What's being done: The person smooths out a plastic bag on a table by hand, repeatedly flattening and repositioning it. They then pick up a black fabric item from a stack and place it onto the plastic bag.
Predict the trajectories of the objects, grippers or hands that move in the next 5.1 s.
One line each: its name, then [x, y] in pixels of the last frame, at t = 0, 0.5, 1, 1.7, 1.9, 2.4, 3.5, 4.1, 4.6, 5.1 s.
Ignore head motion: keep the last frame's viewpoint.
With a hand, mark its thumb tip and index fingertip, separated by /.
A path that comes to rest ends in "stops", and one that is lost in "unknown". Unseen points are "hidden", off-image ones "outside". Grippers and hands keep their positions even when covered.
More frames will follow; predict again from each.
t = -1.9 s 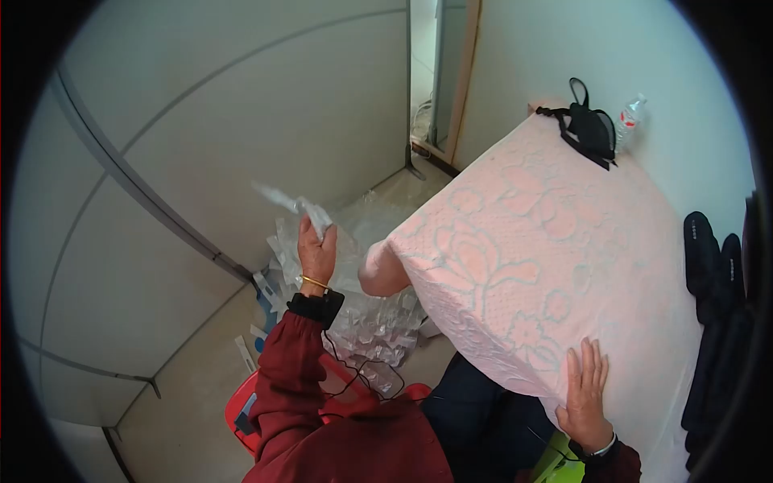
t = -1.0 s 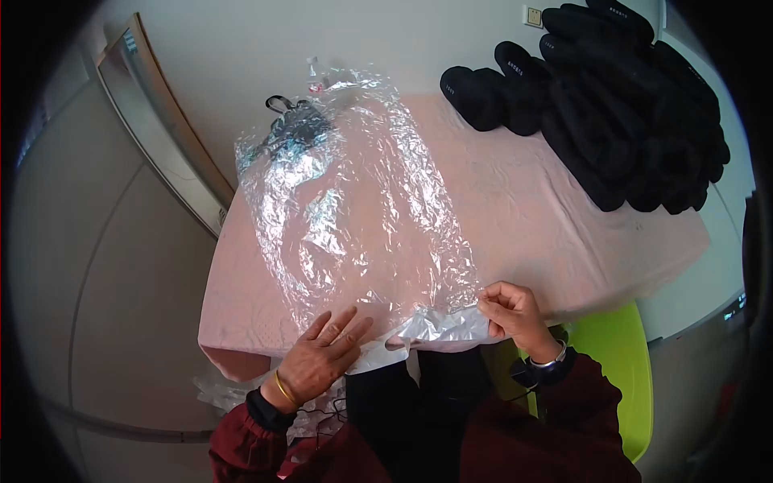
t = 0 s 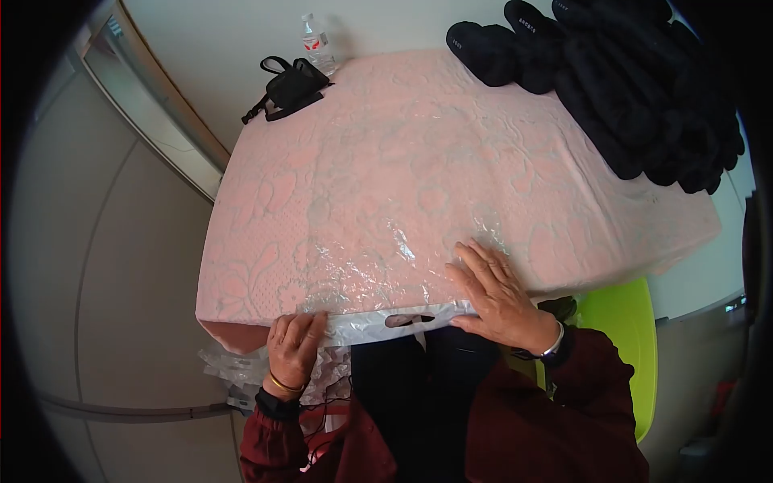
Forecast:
clear plastic bag with white handle strip: [405, 217] [398, 211] [404, 207] [404, 236] [404, 228] [402, 223] [406, 230] [404, 228] [410, 255] [411, 246]
left hand: [316, 334]/[322, 316] [447, 329]/[436, 266] [370, 324]/[340, 259] [405, 349]/[371, 289] [458, 338]/[438, 273] [351, 311]/[341, 261] [457, 333]/[425, 268] [371, 318]/[322, 259] [377, 351]/[332, 293] [475, 329]/[445, 260]
right hand: [463, 315]/[457, 266] [440, 321]/[430, 267] [491, 307]/[484, 243] [458, 339]/[463, 273] [444, 322]/[436, 268] [497, 305]/[490, 240] [455, 327]/[457, 259] [481, 316]/[489, 238] [470, 330]/[486, 261] [451, 321]/[462, 253]

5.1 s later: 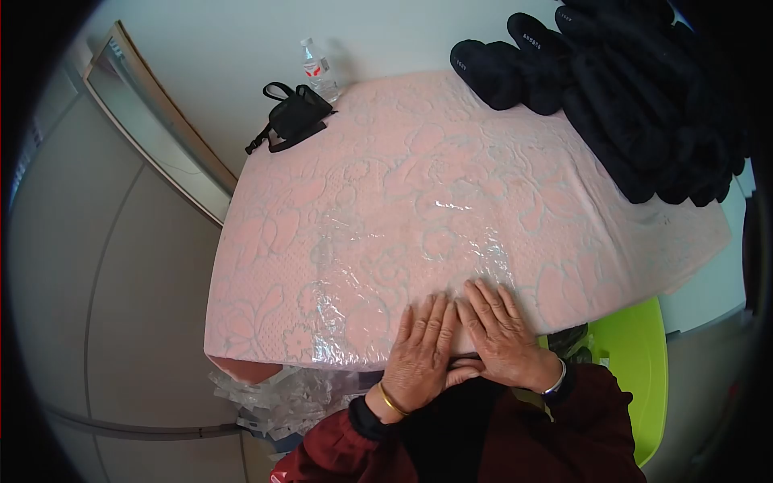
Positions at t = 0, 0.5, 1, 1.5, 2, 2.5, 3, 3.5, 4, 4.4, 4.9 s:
clear plastic bag with white handle strip: [414, 293] [410, 290] [412, 317] [416, 313] [413, 308] [418, 321] [414, 294] [410, 281] [467, 259] [484, 255] [449, 245]
left hand: [477, 376]/[448, 308] [379, 348]/[334, 290] unknown
right hand: [454, 366]/[466, 300] [477, 360]/[497, 276] [480, 379]/[505, 309] [459, 365]/[469, 296] [494, 340]/[510, 272] [489, 328]/[499, 253] [460, 317]/[460, 254] [479, 286]/[493, 228] [553, 229]/[576, 229] [568, 235]/[583, 222] [535, 302]/[547, 274]

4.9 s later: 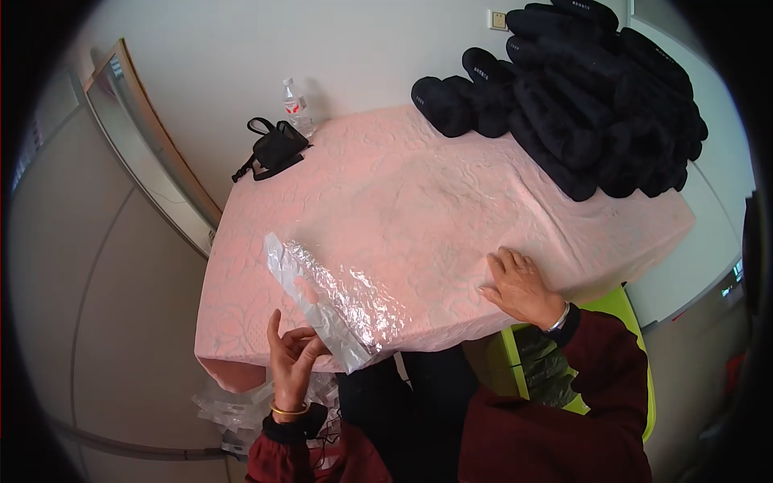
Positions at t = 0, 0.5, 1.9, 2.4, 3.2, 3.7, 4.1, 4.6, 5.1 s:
clear plastic bag with white handle strip: [405, 242] [399, 239] [408, 251] [396, 269] [409, 272] [395, 266] [388, 268] [383, 296] [380, 291]
left hand: [310, 335]/[279, 307] [340, 335]/[331, 311] [390, 332]/[362, 289] [317, 336]/[287, 300] [376, 350]/[334, 291] [376, 340]/[345, 291] [340, 337]/[302, 295] [343, 354]/[303, 313] [375, 342]/[340, 294]
right hand: [486, 288]/[494, 264] [363, 371]/[360, 315] [447, 310]/[447, 268] unknown

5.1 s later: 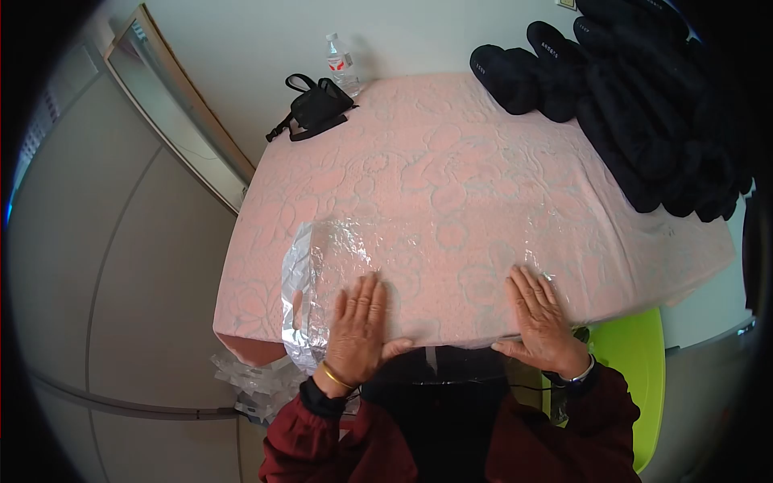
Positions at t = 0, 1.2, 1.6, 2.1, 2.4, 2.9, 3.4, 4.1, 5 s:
clear plastic bag with white handle strip: [425, 287] [312, 229] [376, 235] [434, 260] [432, 292] [412, 275] [409, 274] [431, 260] [395, 257]
left hand: [412, 344]/[379, 285] [218, 311]/[219, 290] [419, 398]/[394, 325] [389, 402]/[388, 376] [348, 354]/[354, 337] [343, 330]/[345, 320] [353, 317]/[351, 298] [373, 338]/[379, 307] [348, 342]/[304, 295]
right hand: [495, 347]/[514, 278] [516, 371]/[515, 358] [479, 382]/[470, 374] [537, 331]/[521, 337] [543, 333]/[537, 341] [577, 255]/[570, 243] [544, 340]/[558, 288] [566, 303]/[569, 282] [503, 341]/[518, 273]

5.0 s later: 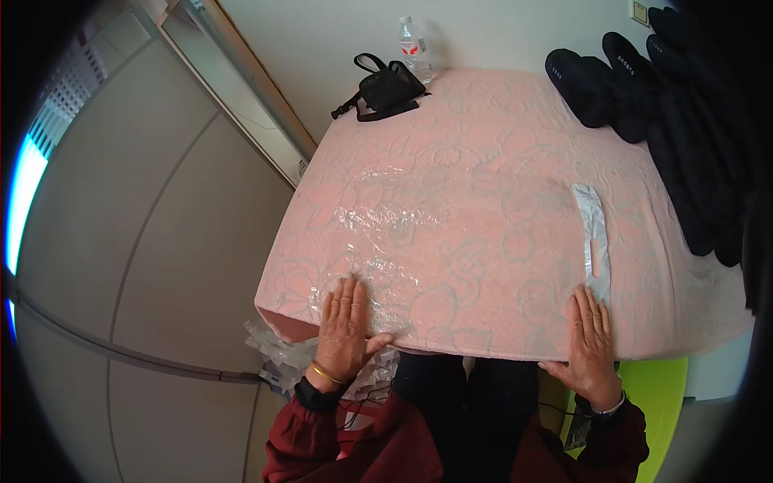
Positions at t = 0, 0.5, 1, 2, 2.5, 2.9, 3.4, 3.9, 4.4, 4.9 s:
clear plastic bag with white handle strip: [459, 260] [467, 278] [465, 270] [475, 272] [481, 300] [476, 273] [479, 264] [497, 258] [487, 231] [483, 225]
left hand: [395, 339]/[357, 284] [384, 360]/[350, 311] [518, 369]/[516, 304] [351, 320]/[321, 273] [451, 384]/[465, 279] [555, 356]/[564, 269] [409, 271]/[381, 218] [400, 213]/[398, 167] [385, 206]/[384, 177] [363, 222]/[363, 226]
right hand: [547, 363]/[576, 297] [568, 381]/[588, 330] [531, 364]/[552, 303] [550, 363]/[584, 303] [586, 348]/[610, 279] [564, 324]/[579, 249] [568, 326]/[580, 255] [518, 382]/[510, 346] [586, 278]/[579, 253] [555, 292]/[570, 249]

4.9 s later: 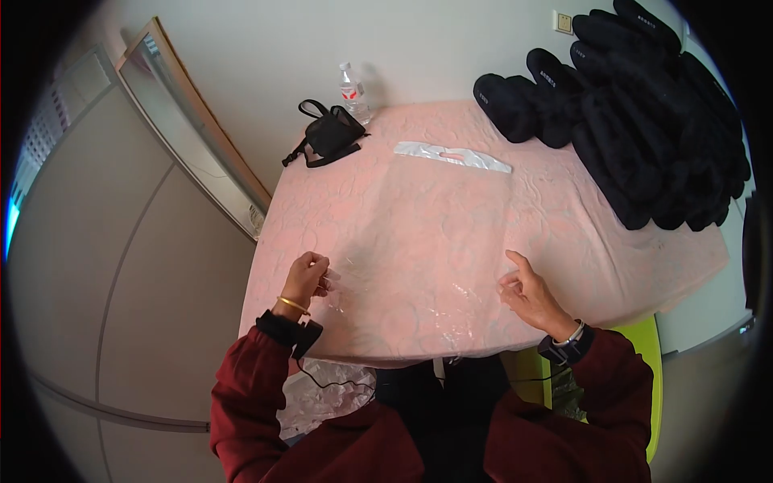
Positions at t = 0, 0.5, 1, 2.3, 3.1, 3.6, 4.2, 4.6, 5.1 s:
clear plastic bag with white handle strip: [429, 248] [438, 260] [440, 258] [440, 256] [441, 258] [442, 255] [443, 256] [439, 258] [445, 266]
left hand: [327, 260]/[326, 264] [363, 331]/[350, 311] [370, 348]/[364, 318] [443, 355]/[434, 318] [424, 356]/[386, 314] [431, 336]/[406, 296] [422, 324]/[396, 287] [413, 354]/[414, 323] [393, 364]/[398, 348]
right hand: [499, 290]/[507, 253] [516, 305]/[511, 278] [522, 322]/[518, 301] [442, 371]/[444, 327] [477, 368]/[496, 320] [470, 339]/[477, 297] [478, 329]/[482, 286] [497, 347]/[487, 314] [503, 350]/[497, 339]

